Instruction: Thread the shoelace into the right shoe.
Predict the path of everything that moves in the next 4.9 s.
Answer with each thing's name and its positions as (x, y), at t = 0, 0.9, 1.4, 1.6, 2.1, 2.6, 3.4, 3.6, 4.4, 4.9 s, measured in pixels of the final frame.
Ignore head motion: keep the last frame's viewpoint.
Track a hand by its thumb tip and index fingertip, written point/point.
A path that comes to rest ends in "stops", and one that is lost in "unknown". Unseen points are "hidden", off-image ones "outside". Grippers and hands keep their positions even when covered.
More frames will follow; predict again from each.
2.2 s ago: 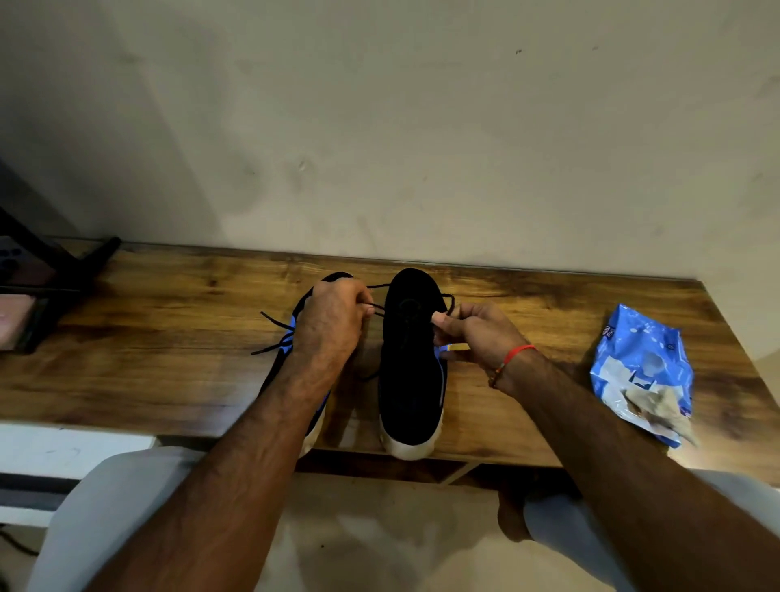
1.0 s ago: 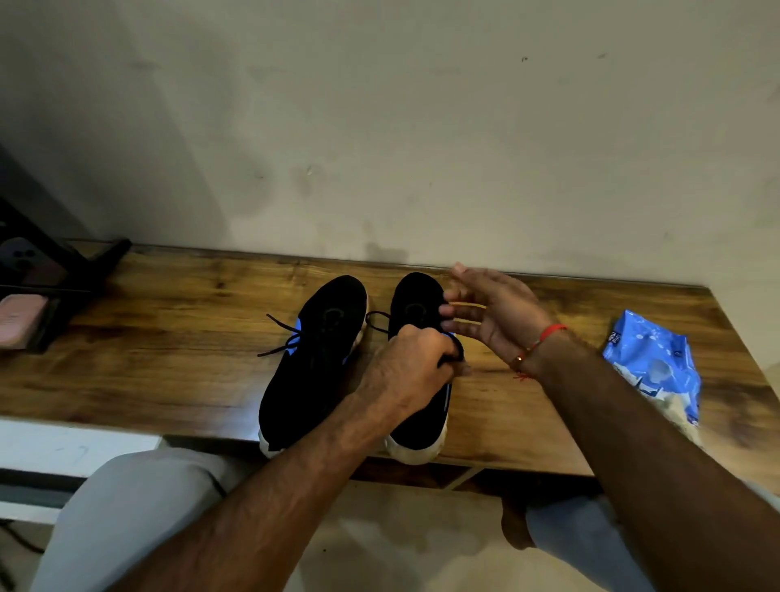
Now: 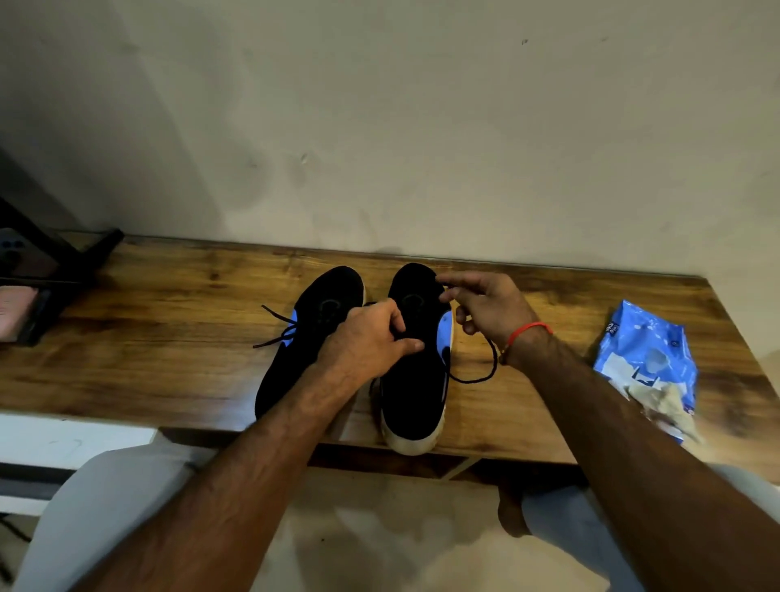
black and blue sneaker: (413, 359) (413, 359) (413, 359) (413, 359) (413, 359) (413, 359) (407, 355) (400, 351) stops
black shoelace: (427, 328) (416, 326) (413, 327) (414, 327) (413, 325) (413, 326) (399, 318) (389, 308) (368, 290) (347, 296)
left hand: (422, 342)/(403, 332) (414, 325)/(405, 325) (412, 323)/(406, 325) (413, 323)/(406, 327) (412, 323)/(409, 326) (412, 324)/(409, 323) (363, 283)/(371, 286) (350, 271)/(362, 272) (346, 230)/(335, 219) (311, 206)/(309, 201)
right hand: (455, 293)/(437, 281) (422, 316)/(418, 319) (423, 315)/(413, 316) (421, 315)/(416, 320) (415, 315)/(411, 314) (411, 321)/(415, 318) (421, 313)/(426, 318) (421, 314)/(425, 316) (416, 321)/(416, 317) (407, 312)/(408, 312)

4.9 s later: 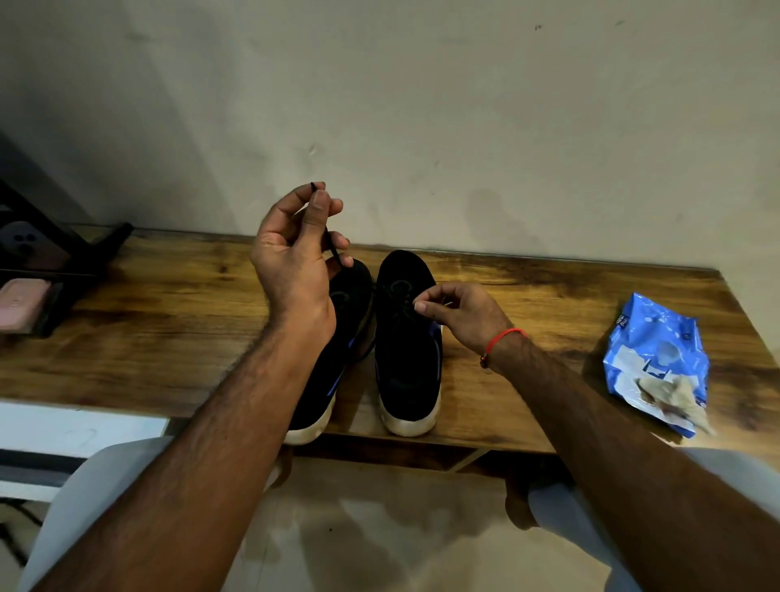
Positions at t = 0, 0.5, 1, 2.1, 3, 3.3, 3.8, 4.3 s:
black shoelace: (358, 288) (384, 310) (400, 312) (403, 313) (405, 318) (406, 318) (414, 310) (399, 322)
left hand: (323, 197)/(321, 192) (368, 275)/(375, 266) (392, 300)/(392, 304) (401, 310)/(401, 308) (407, 317)/(397, 310) (382, 326)/(382, 304) (375, 313)/(376, 316) (377, 354)/(371, 348)
right hand: (417, 305)/(417, 304) (415, 310)/(409, 305) (417, 310)/(407, 306) (409, 310)/(408, 309) (408, 318)/(406, 314) (424, 304)/(419, 301) (452, 292)/(438, 295) (433, 287)/(434, 276)

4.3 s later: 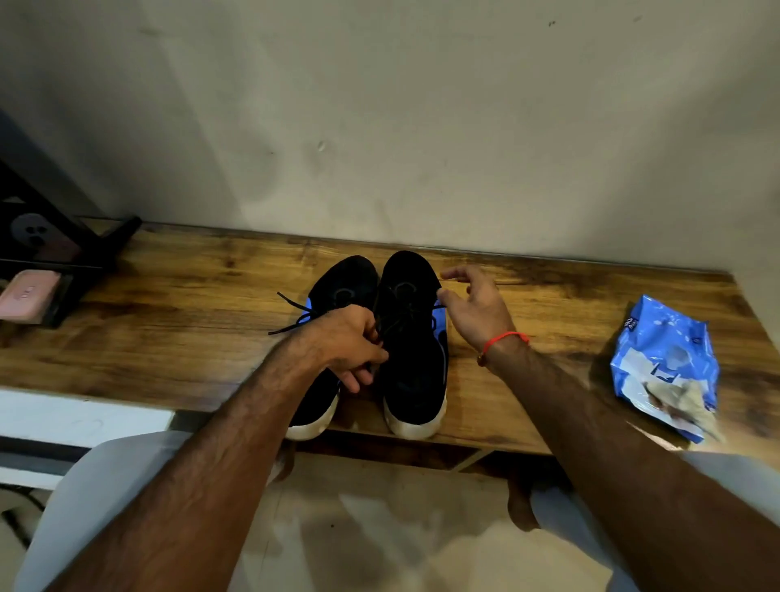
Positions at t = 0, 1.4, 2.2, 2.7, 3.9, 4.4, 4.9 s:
black shoelace: (406, 321) (364, 310) (402, 310) (404, 314) stops
left hand: (383, 352)/(377, 347) (333, 242)/(332, 238) (391, 295)/(387, 301) (392, 302)/(387, 308) (405, 307)/(402, 310) (403, 310)/(402, 304) (405, 314)/(402, 311)
right hand: (440, 286)/(442, 275) (419, 304)/(414, 304) stops

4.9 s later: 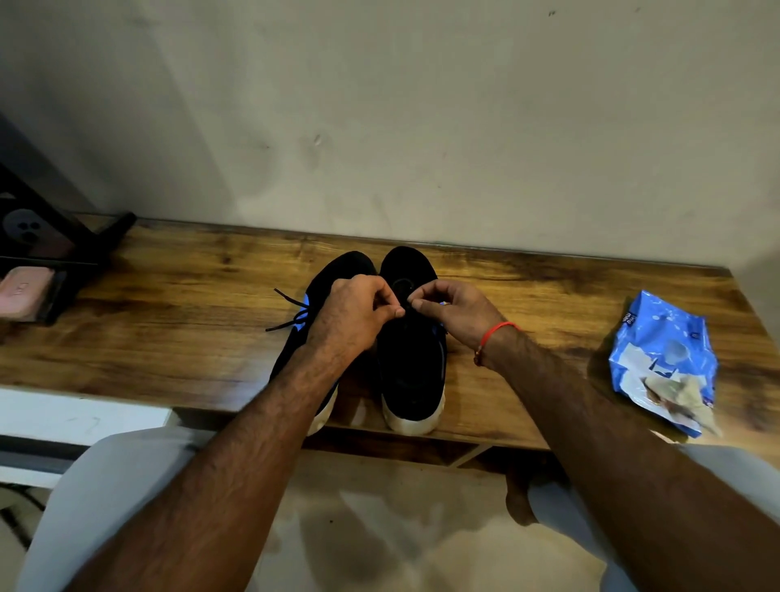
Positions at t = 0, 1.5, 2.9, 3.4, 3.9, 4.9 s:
black shoelace: (407, 308) (429, 296) (409, 313) (410, 314) (412, 311) (406, 314)
left hand: (403, 308)/(399, 305) (392, 326)/(388, 275) (400, 303)/(399, 301) (396, 310)/(395, 303) (402, 302)/(411, 289) (398, 305)/(401, 297)
right hand: (415, 301)/(411, 300) (486, 276)/(485, 267) (425, 307)/(429, 306) (428, 316)/(433, 310) (429, 305)/(424, 304) (416, 312)/(425, 311)

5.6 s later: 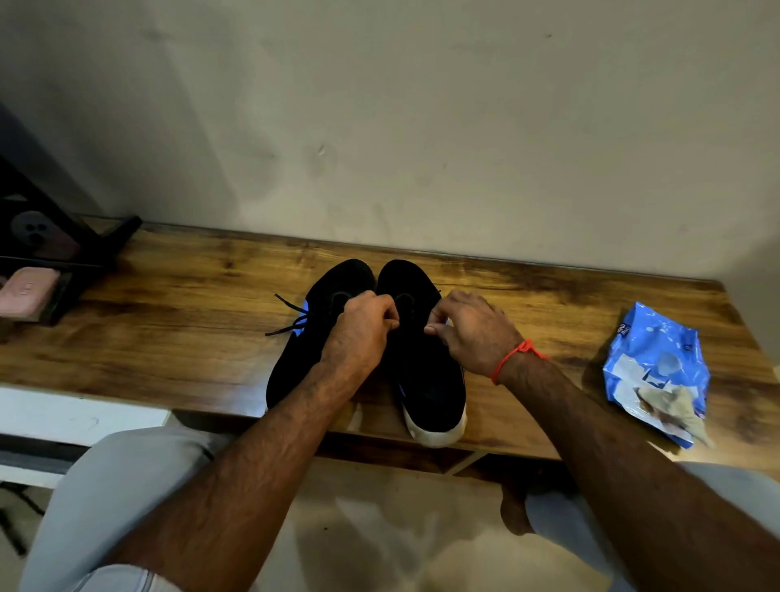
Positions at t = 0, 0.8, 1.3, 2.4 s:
black and blue sneaker: (424, 353) (423, 359) (421, 365) (440, 329)
black and blue sneaker: (318, 348) (315, 357) (315, 355) (329, 321)
black shoelace: (412, 325) (417, 368) stops
left hand: (394, 317)/(397, 315) (391, 292)/(380, 253) (337, 407)/(294, 327) (349, 355)/(308, 295)
right hand: (426, 328)/(430, 328) (405, 342)/(422, 281) (407, 394)/(428, 325) (425, 344)/(455, 298)

